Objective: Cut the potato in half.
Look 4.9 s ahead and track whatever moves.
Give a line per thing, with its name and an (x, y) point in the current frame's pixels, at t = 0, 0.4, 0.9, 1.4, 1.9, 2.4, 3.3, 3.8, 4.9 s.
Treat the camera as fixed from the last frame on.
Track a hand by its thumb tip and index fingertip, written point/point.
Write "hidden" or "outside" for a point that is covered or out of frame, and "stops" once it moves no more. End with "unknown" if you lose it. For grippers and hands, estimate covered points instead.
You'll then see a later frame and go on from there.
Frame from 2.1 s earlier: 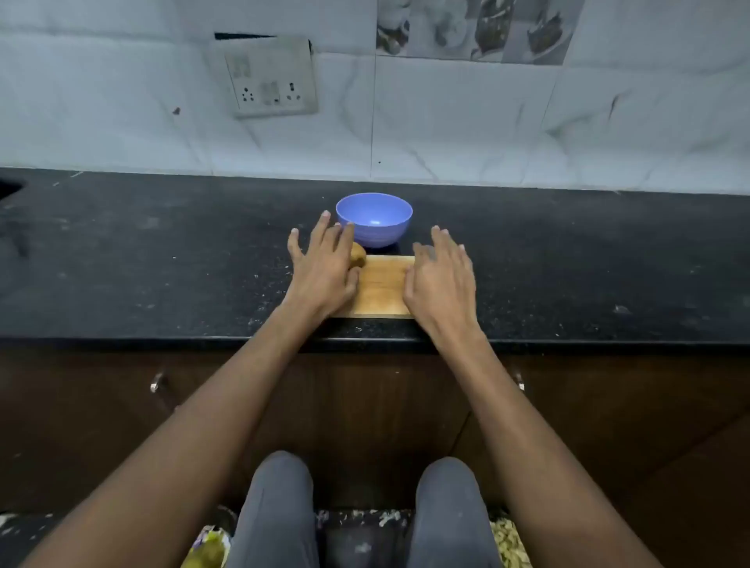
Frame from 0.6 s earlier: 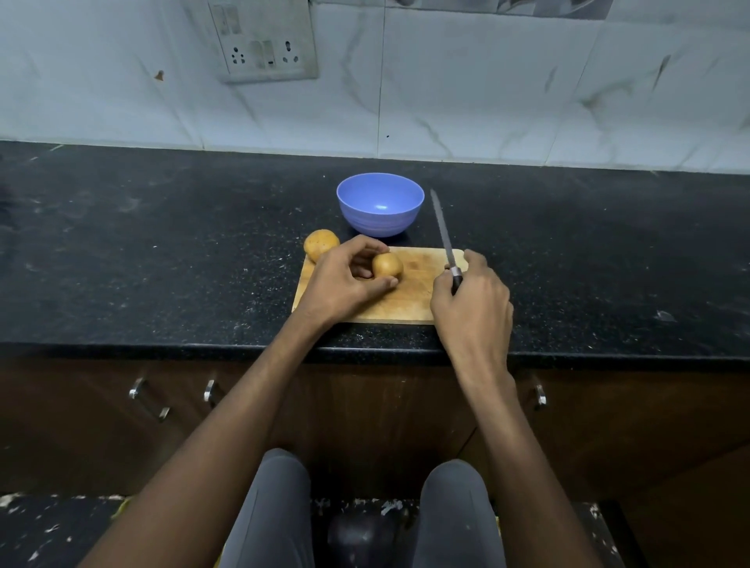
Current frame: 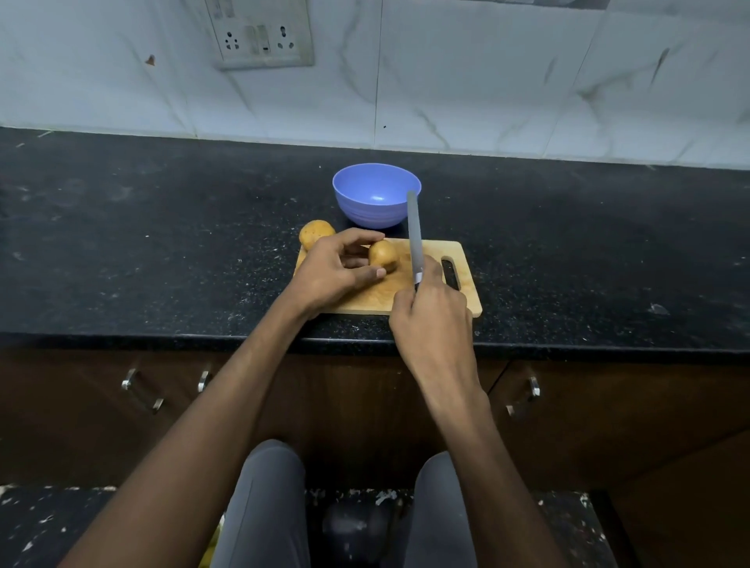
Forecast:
black-handled kitchen knife: (416, 252) (395, 249) (394, 252) (397, 251) (390, 257) (386, 257) (385, 255) (383, 261) (386, 288)
left hand: (382, 273)/(382, 238) (383, 275)/(379, 240) (380, 272)/(378, 241) (382, 271)/(380, 241) (382, 271)/(380, 242) (375, 269)/(379, 242) (373, 265)/(378, 241) (368, 268)/(373, 242) (372, 264)/(365, 241)
right hand: (411, 286)/(422, 256) (396, 301)/(414, 248) (393, 302)/(410, 251) (393, 304)/(409, 248) (388, 311)/(407, 253) (377, 315)/(402, 253) (376, 311)/(402, 249) (381, 317)/(401, 254) (388, 331)/(397, 277)

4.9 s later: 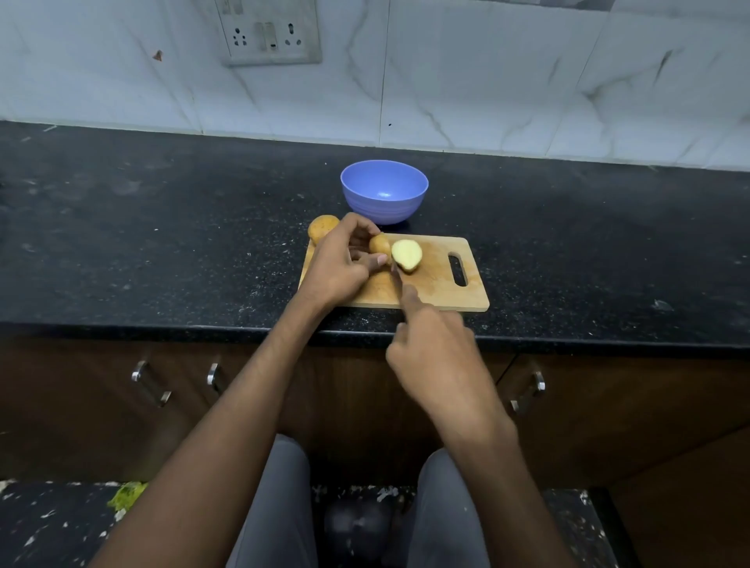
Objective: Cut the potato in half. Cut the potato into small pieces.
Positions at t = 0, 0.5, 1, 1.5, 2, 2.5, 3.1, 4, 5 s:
black-handled kitchen knife: (397, 281) (432, 218) (434, 218) (421, 219) (434, 222) (428, 258) (415, 260) (410, 256) (409, 255)
left hand: (381, 258)/(374, 236) (373, 252)/(369, 227) (393, 259)/(394, 232) (402, 269)/(396, 238) (406, 267)/(402, 236) (403, 265)/(401, 233) (399, 263)/(400, 230) stops
right hand: (400, 323)/(408, 271) (408, 249)/(426, 241) (398, 260)/(424, 245) (399, 270)/(411, 249) (431, 254)/(421, 256) (431, 292)/(440, 246) (415, 305)/(428, 255) (406, 303)/(423, 250) (406, 310)/(426, 249)

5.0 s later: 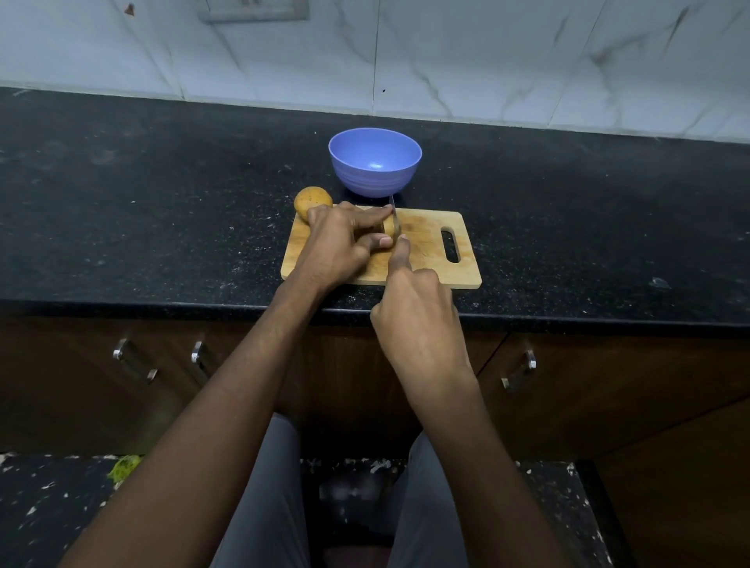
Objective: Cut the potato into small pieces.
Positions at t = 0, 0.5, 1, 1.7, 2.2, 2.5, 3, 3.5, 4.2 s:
black-handled kitchen knife: (397, 228) (396, 229) (394, 238) (405, 264) (455, 190) (423, 193) (423, 196) (422, 197) (419, 201)
left hand: (383, 237)/(386, 203) (386, 237)/(387, 204) (383, 240)/(385, 206) (389, 237)/(379, 209) (386, 233)/(377, 189) (379, 233)/(370, 193) (368, 239)/(362, 211) (359, 236)/(357, 212) (356, 248)/(354, 219)
right hand: (394, 286)/(415, 222) (394, 289)/(415, 224) (386, 294)/(406, 234) (409, 293)/(406, 249) (445, 221)/(444, 207) (410, 222)/(410, 223) (412, 228)/(412, 225) (409, 231)/(410, 222) (404, 236)/(408, 224)

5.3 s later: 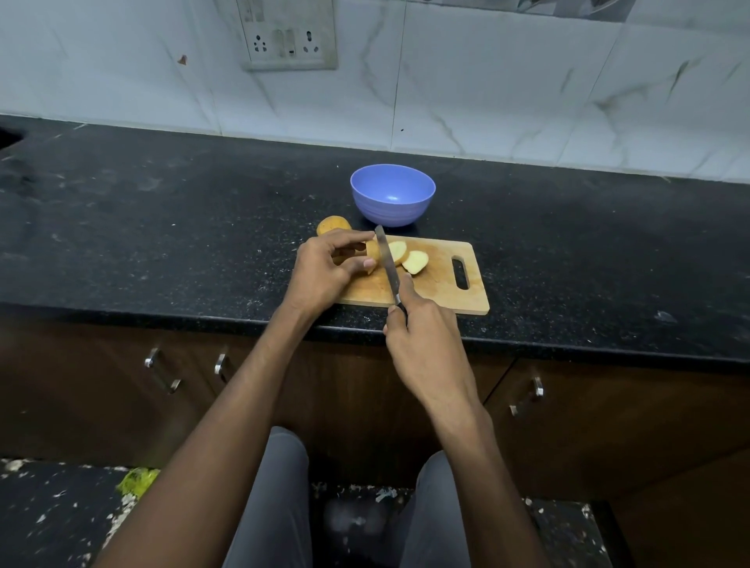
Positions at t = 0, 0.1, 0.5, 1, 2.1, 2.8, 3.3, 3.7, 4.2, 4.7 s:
black-handled kitchen knife: (391, 275) (391, 273) (385, 263) (380, 259) (378, 261) (379, 281) (451, 235) (412, 226) (403, 221) (405, 220)
small brown potato: (374, 252) (373, 252) (374, 253) (372, 254) (370, 252) (370, 252) (351, 248) (354, 248) (351, 260) (352, 263)
rounded potato end piece: (416, 262) (416, 262) (416, 262) (416, 262) (416, 262) (416, 262) (416, 262) (402, 257) (390, 254) (391, 252)
thick potato slice: (397, 252) (397, 252) (397, 252) (397, 252) (397, 252) (397, 252) (397, 252) (397, 252) (375, 250) (377, 244)
small potato slice: hidden hidden hidden hidden hidden (380, 257) (380, 257) (372, 257) (367, 260) (364, 259)
left hand: (372, 262)/(373, 234) (372, 263)/(373, 234) (372, 262)/(373, 234) (370, 258)/(370, 234) (369, 259)/(368, 231) (375, 259)/(371, 230) (371, 257)/(362, 229) (368, 258)/(357, 229) (357, 264)/(344, 233) (365, 266)/(354, 244)
right hand: (392, 302)/(407, 261) (391, 301)/(404, 259) (382, 302)/(399, 256) (377, 302)/(387, 263) (377, 306)/(390, 258) (376, 316)/(383, 285) (432, 265)/(442, 255) (391, 268)/(416, 243) (393, 263)/(401, 244) (390, 252)/(403, 244)

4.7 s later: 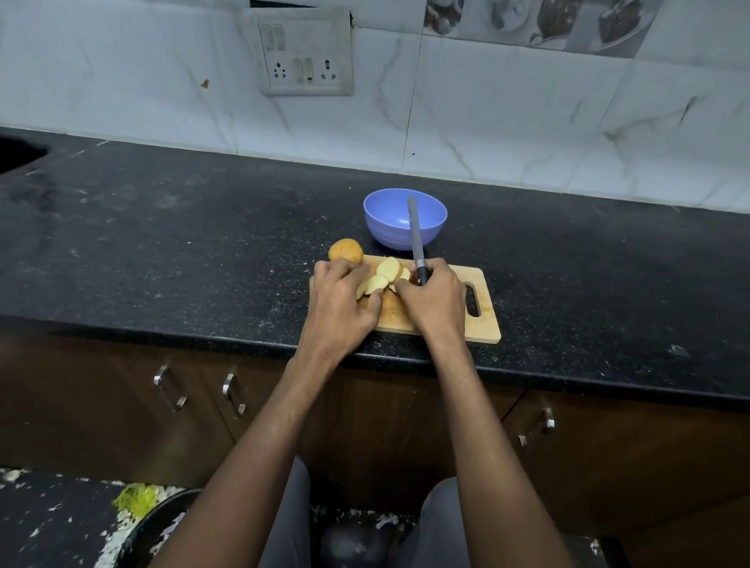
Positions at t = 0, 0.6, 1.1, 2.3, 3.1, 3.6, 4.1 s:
black-handled kitchen knife: (417, 246) (460, 263) (453, 265) (441, 299) (426, 300) (422, 295) (429, 292)
rounded potato end piece: (403, 278) (423, 297) (422, 297) (416, 292) stops
left hand: (377, 291)/(366, 268) (407, 297)/(400, 270) (426, 308)/(419, 294) (418, 301)/(412, 281) (416, 299)/(416, 277) (413, 295)/(414, 274) (418, 305)/(406, 248)
right hand: (401, 277)/(415, 269) (426, 288)/(444, 280) (446, 295)/(448, 286) (440, 330)/(454, 290) (426, 341)/(443, 300) (419, 342)/(431, 306) (428, 332)/(438, 296)

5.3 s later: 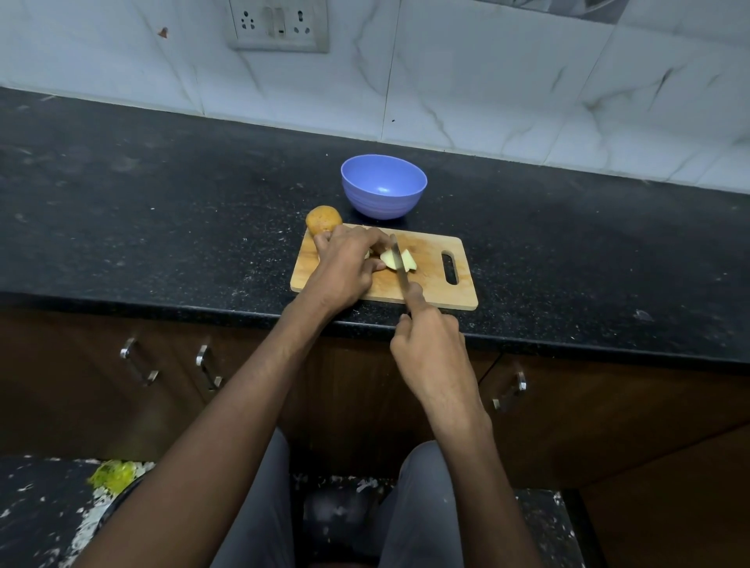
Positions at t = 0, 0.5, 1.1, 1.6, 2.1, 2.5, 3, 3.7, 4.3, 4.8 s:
black-handled kitchen knife: (402, 275) (406, 273) (409, 279) (411, 281) (411, 279) (403, 279) (430, 284) (413, 221) (401, 215) (453, 219)
rounded potato end piece: (395, 260) (396, 262) (399, 261) (403, 260) (403, 260) (404, 258) (394, 258) (393, 257) (392, 252) (413, 271)
left hand: (378, 261)/(391, 244) (372, 258)/(386, 258) (380, 267)/(405, 253) (384, 259)/(405, 256) (381, 258)/(406, 255) (378, 257)/(408, 251) (382, 253)/(401, 207) (394, 264)/(392, 230) (380, 264)/(388, 225) (405, 268)/(421, 238)
right hand: (405, 314)/(408, 277) (419, 311)/(415, 271) (417, 316)/(420, 273) (420, 318)/(422, 275) (425, 321)/(425, 273) (415, 324)/(415, 286) (436, 310)/(435, 316) (402, 264)/(415, 238) (395, 256)/(403, 231) (441, 251)/(446, 238)

